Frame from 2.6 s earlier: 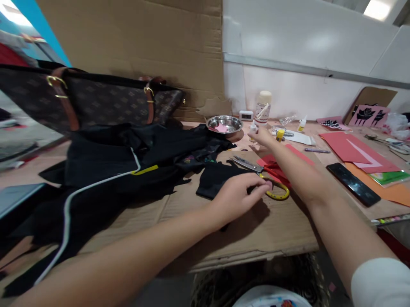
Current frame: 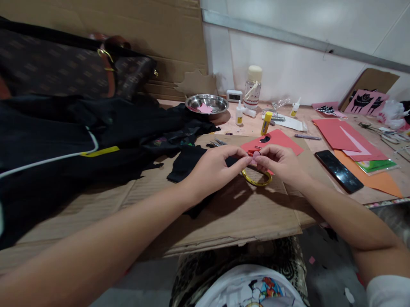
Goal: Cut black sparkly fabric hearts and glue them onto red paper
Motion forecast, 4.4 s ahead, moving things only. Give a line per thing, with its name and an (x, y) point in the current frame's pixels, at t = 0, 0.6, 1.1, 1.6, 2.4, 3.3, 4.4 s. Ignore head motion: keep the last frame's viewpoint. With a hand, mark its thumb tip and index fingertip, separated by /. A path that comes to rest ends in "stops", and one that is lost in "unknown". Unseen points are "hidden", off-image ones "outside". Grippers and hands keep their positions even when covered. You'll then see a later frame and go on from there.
scissors with yellow and red handles: (250, 165) (250, 165) (248, 161) (250, 159) (258, 150) (253, 155) (253, 155)
small black fabric piece with pink paper template: (255, 157) (254, 157) (241, 148) (238, 143) (236, 137) (232, 138) (232, 139)
left hand: (252, 157)/(248, 163) (254, 158)/(252, 161) (251, 151)/(245, 150) (249, 143)/(244, 140) (246, 137)/(237, 140) (242, 137)/(229, 141) (242, 139)/(229, 142)
right hand: (252, 158)/(257, 161) (252, 156)/(254, 164) (251, 165)/(248, 154) (260, 167)/(252, 158) (248, 162)/(251, 154) (248, 178)/(249, 165) (247, 177)/(249, 164)

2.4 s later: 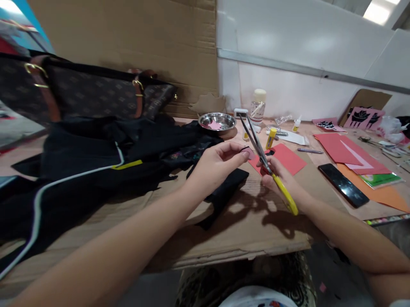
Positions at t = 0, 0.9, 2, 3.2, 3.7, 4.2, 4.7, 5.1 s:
right hand: (258, 175)/(259, 167) (257, 190)/(257, 177) (256, 189)/(257, 177) (258, 187)/(258, 176) (259, 185)/(257, 175) (262, 182)/(260, 173) (259, 184)/(258, 174) (257, 187)/(257, 175)

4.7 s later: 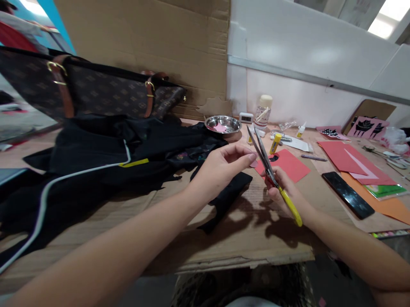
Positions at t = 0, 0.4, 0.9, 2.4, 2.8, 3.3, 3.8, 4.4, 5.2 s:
scissors with yellow and red handles: (270, 171) (268, 172) (268, 172) (267, 172) (274, 166) (284, 164) (278, 168) (276, 168) (268, 172)
small black fabric piece with pink paper template: (253, 159) (253, 158) (253, 160) (253, 160) (255, 163) (264, 174) (257, 166) (255, 160) (250, 156)
left hand: (261, 154)/(252, 159) (261, 155)/(251, 161) (260, 155)/(253, 162) (258, 155)/(251, 161) (264, 160)/(255, 161) (274, 178)/(268, 177) (269, 166)/(253, 168) (266, 164)/(258, 161) (260, 157)/(249, 157)
right hand: (265, 189)/(263, 179) (263, 192)/(261, 180) (262, 192)/(261, 180) (260, 192)/(260, 180) (262, 181)/(266, 175) (265, 179)/(272, 166) (268, 181)/(268, 172) (264, 183)/(266, 174) (261, 192)/(263, 184)

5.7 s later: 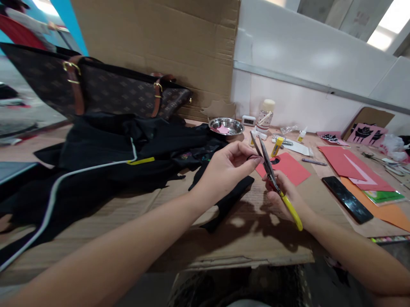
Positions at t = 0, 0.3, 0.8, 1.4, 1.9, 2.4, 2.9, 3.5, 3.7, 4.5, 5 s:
scissors with yellow and red handles: (270, 174) (271, 174) (271, 174) (272, 171) (270, 173) (271, 174) (270, 174) (270, 173) (271, 173) (294, 167) (293, 169)
small black fabric piece with pink paper template: (256, 158) (256, 158) (256, 158) (260, 157) (259, 157) (257, 158) (257, 157) (258, 158) (258, 157) (265, 173) (269, 184)
left hand: (263, 159)/(253, 159) (263, 160)/(253, 159) (265, 160)/(255, 159) (269, 158)/(260, 158) (265, 159)/(255, 156) (265, 159)/(255, 156) (265, 159)/(255, 156) (263, 160)/(254, 155) (264, 159)/(255, 154) (271, 173)/(265, 169) (275, 187)/(269, 184)
right hand: (263, 193)/(266, 185) (263, 193)/(265, 184) (263, 192)/(264, 183) (266, 192)/(267, 183) (266, 193)/(264, 182) (265, 194)/(265, 184) (264, 194)/(266, 184) (264, 194)/(266, 185) (268, 194)/(267, 184) (271, 182)/(276, 168) (270, 179)/(277, 171)

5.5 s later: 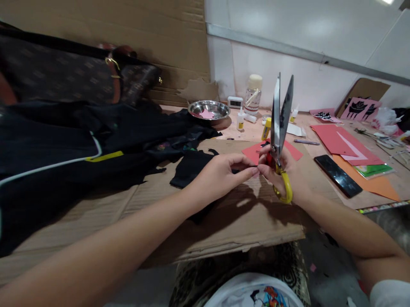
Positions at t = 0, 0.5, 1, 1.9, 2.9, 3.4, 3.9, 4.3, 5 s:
scissors with yellow and red handles: (277, 153) (280, 151) (266, 152) (263, 159) (261, 149) stops
small black fabric piece with pink paper template: (256, 170) (255, 164) (247, 143) (240, 137) (241, 114) (244, 119) (248, 124) stops
left hand: (262, 170)/(258, 174) (262, 166)/(257, 167) (254, 147)/(246, 149) (246, 137)/(238, 145) (247, 109)/(239, 118) (249, 117)/(241, 122) (253, 122)/(245, 129) stops
right hand: (256, 166)/(261, 154) (256, 163)/(262, 153) (257, 173)/(258, 163) (253, 179)/(254, 167) (256, 164)/(250, 159) stops

